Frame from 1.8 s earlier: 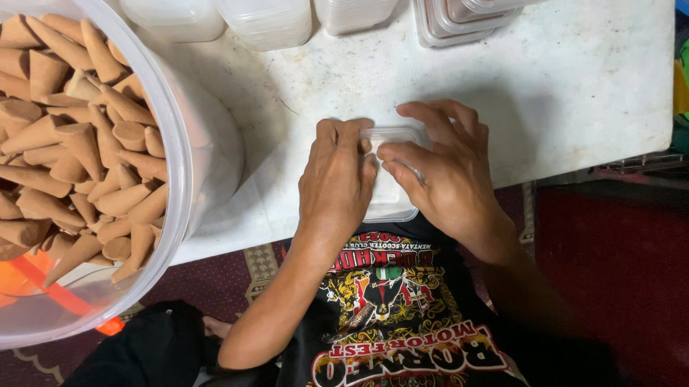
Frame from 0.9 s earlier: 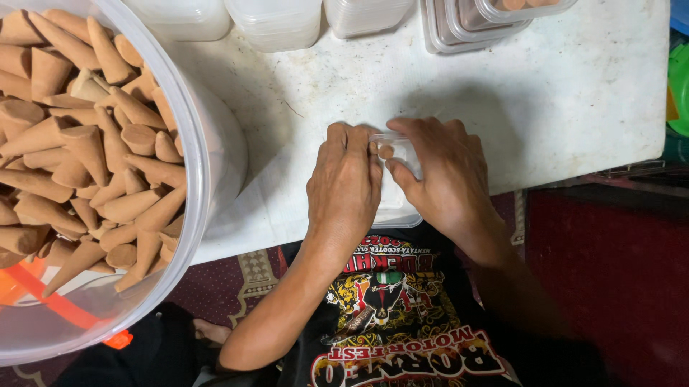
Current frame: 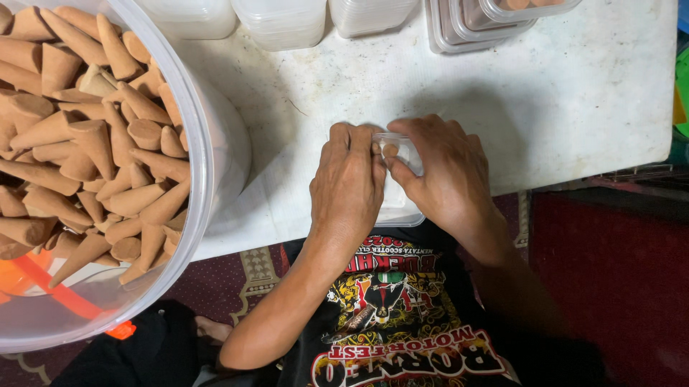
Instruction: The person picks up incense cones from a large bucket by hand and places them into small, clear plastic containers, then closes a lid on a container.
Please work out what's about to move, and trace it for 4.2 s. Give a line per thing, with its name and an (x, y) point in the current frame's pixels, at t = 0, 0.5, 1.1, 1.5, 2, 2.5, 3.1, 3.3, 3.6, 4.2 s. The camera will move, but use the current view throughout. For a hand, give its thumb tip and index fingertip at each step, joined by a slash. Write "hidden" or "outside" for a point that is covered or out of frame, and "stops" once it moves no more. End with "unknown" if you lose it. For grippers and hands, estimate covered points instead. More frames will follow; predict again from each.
brown incense cone: hidden hidden hidden hidden hidden hidden outside outside (108, 204) (407, 171)
left hand: (376, 157)/(378, 138) (380, 168)/(368, 125) outside/(170, 369) outside outside outside outside outside outside (399, 187)/(407, 159)
right hand: (394, 158)/(394, 132) (393, 167)/(396, 123) (280, 201)/(267, 185) outside outside outside outside outside (123, 212)/(96, 172) (426, 179)/(417, 157)

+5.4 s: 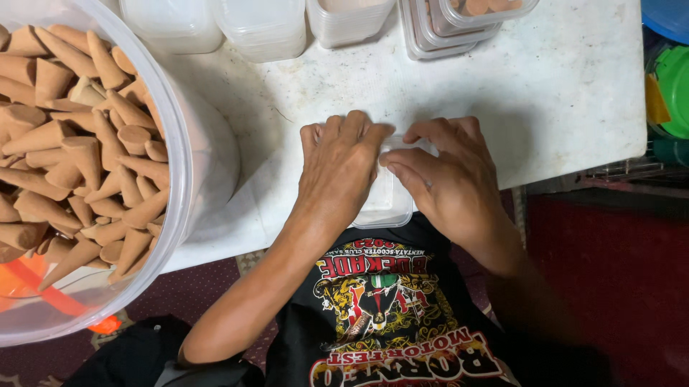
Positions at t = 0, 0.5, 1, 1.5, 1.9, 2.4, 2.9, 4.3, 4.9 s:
small clear plastic container: (388, 183) (383, 183) (385, 182) (384, 180) (386, 177) (388, 176) (392, 167) (373, 171) (373, 171)
brown incense cone: (383, 159) (386, 155) (389, 153) (387, 152) (382, 147) (376, 143) (369, 139) (337, 158) (337, 158)
left hand: (366, 157)/(389, 133) (367, 158)/(379, 142) (368, 166)/(378, 146) (366, 163)/(376, 143) (375, 177)/(366, 130) (364, 153)/(374, 131) (368, 170)/(372, 114) (335, 205)/(300, 153) outside
right hand: (390, 162)/(393, 160) (391, 169)/(399, 134) (388, 169)/(387, 114) (391, 170)/(387, 117) (391, 163)/(394, 113) (412, 167)/(410, 128) (418, 156)/(407, 139) (418, 162)/(427, 138) outside/(11, 276)

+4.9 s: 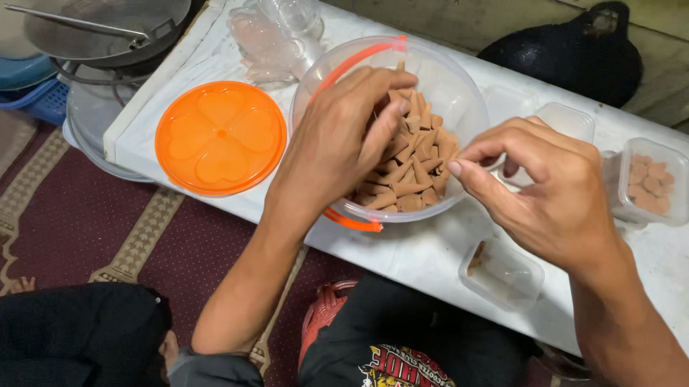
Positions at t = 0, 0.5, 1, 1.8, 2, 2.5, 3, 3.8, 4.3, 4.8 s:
left hand: (399, 103)/(411, 84) (383, 98)/(381, 78) (371, 98)/(382, 75) (367, 97)/(391, 79) (381, 101)/(395, 81) (417, 126)/(392, 88) (427, 145)/(391, 88) (403, 130)/(395, 93) (430, 133)/(393, 94) (390, 179)/(398, 81)
right hand: (452, 161)/(465, 169) (419, 120)/(414, 122) (414, 113)/(397, 113) (442, 143)/(451, 152) (419, 141)/(396, 148) (414, 145)/(411, 157) (405, 127)/(393, 129) (425, 179)/(441, 180) (416, 144)/(410, 148) (410, 181)/(382, 194)

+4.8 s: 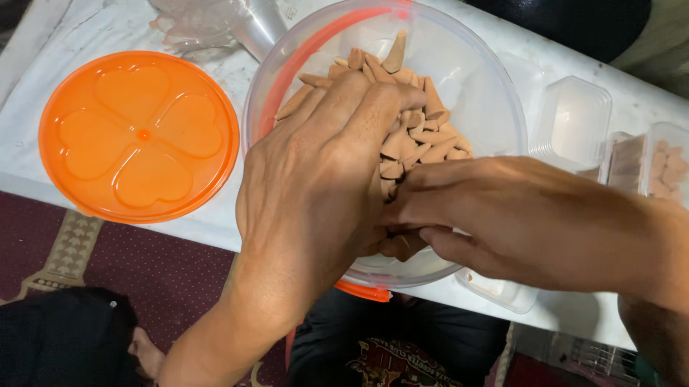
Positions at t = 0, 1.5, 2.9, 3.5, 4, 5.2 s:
large clear bucket with orange handle: (384, 143) (423, 212) (427, 221) (410, 185) (413, 193) (413, 193)
brown incense cone: hidden hidden (493, 204) (512, 226) (643, 319) hidden
left hand: (399, 229)/(416, 96) (413, 205)/(446, 203) (417, 189)/(464, 158) (399, 108)/(448, 89) (648, 341)/(679, 359) (518, 312)/(546, 287)
right hand: (427, 232)/(387, 243) (616, 160)/(580, 165) (526, 216)/(487, 189) (516, 254)/(524, 220) (625, 321)/(642, 311) (537, 271)/(542, 266)

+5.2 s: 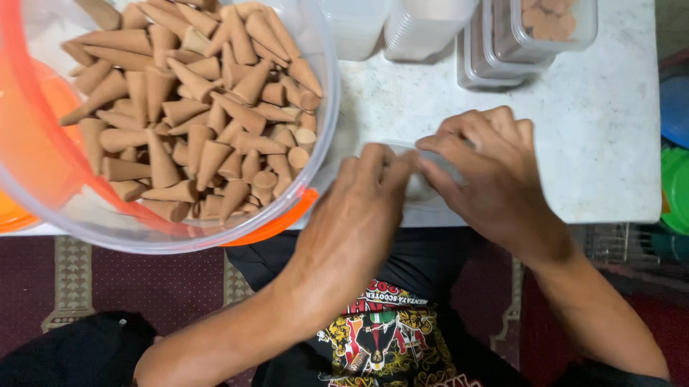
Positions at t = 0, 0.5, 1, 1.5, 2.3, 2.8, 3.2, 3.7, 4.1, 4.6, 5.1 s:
large clear bucket with orange handle: (167, 91) (167, 91) (159, 98) (166, 97) (132, 92) (142, 92) (146, 90) (177, 98) (160, 93) (169, 95) (169, 95)
brown incense cone: hidden hidden hidden hidden hidden hidden hidden hidden hidden (472, 147) (423, 169)
left hand: (390, 205)/(412, 169) (84, 92)/(106, 17) (64, 63)/(107, 2) (79, 66)/(105, 9) outside outside outside outside outside/(10, 11) (445, 171)/(427, 176) (404, 157)/(413, 137)
right hand: (415, 158)/(419, 151) (228, 106)/(223, 89) (168, 50)/(155, 37) (263, 94)/(260, 103) (246, 95)/(231, 128) (256, 100)/(198, 137) (202, 17)/(176, 48) (138, 32)/(144, 40) (103, 52)/(96, 43) (464, 165)/(466, 120) (433, 171)/(424, 168)

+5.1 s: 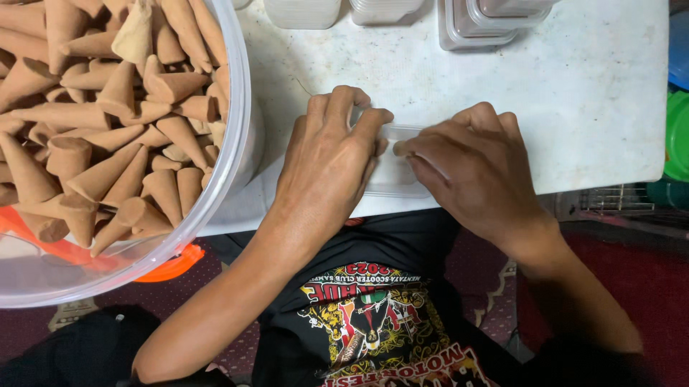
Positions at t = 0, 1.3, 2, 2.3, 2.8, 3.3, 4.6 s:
large clear bucket with orange handle: (86, 118) (86, 118) (86, 118) (45, 102) (40, 114) (55, 108) (77, 109)
brown incense cone: (403, 148) hidden (321, 174) (321, 174) (321, 174) (321, 174) hidden
brown incense cone: hidden hidden hidden hidden hidden outside (437, 141)
left hand: (376, 141)/(384, 117) (393, 163)/(388, 78) outside outside unknown
right hand: (411, 154)/(400, 152) (406, 143)/(416, 95) outside outside outside outside/(4, 68) (445, 149)/(429, 141)

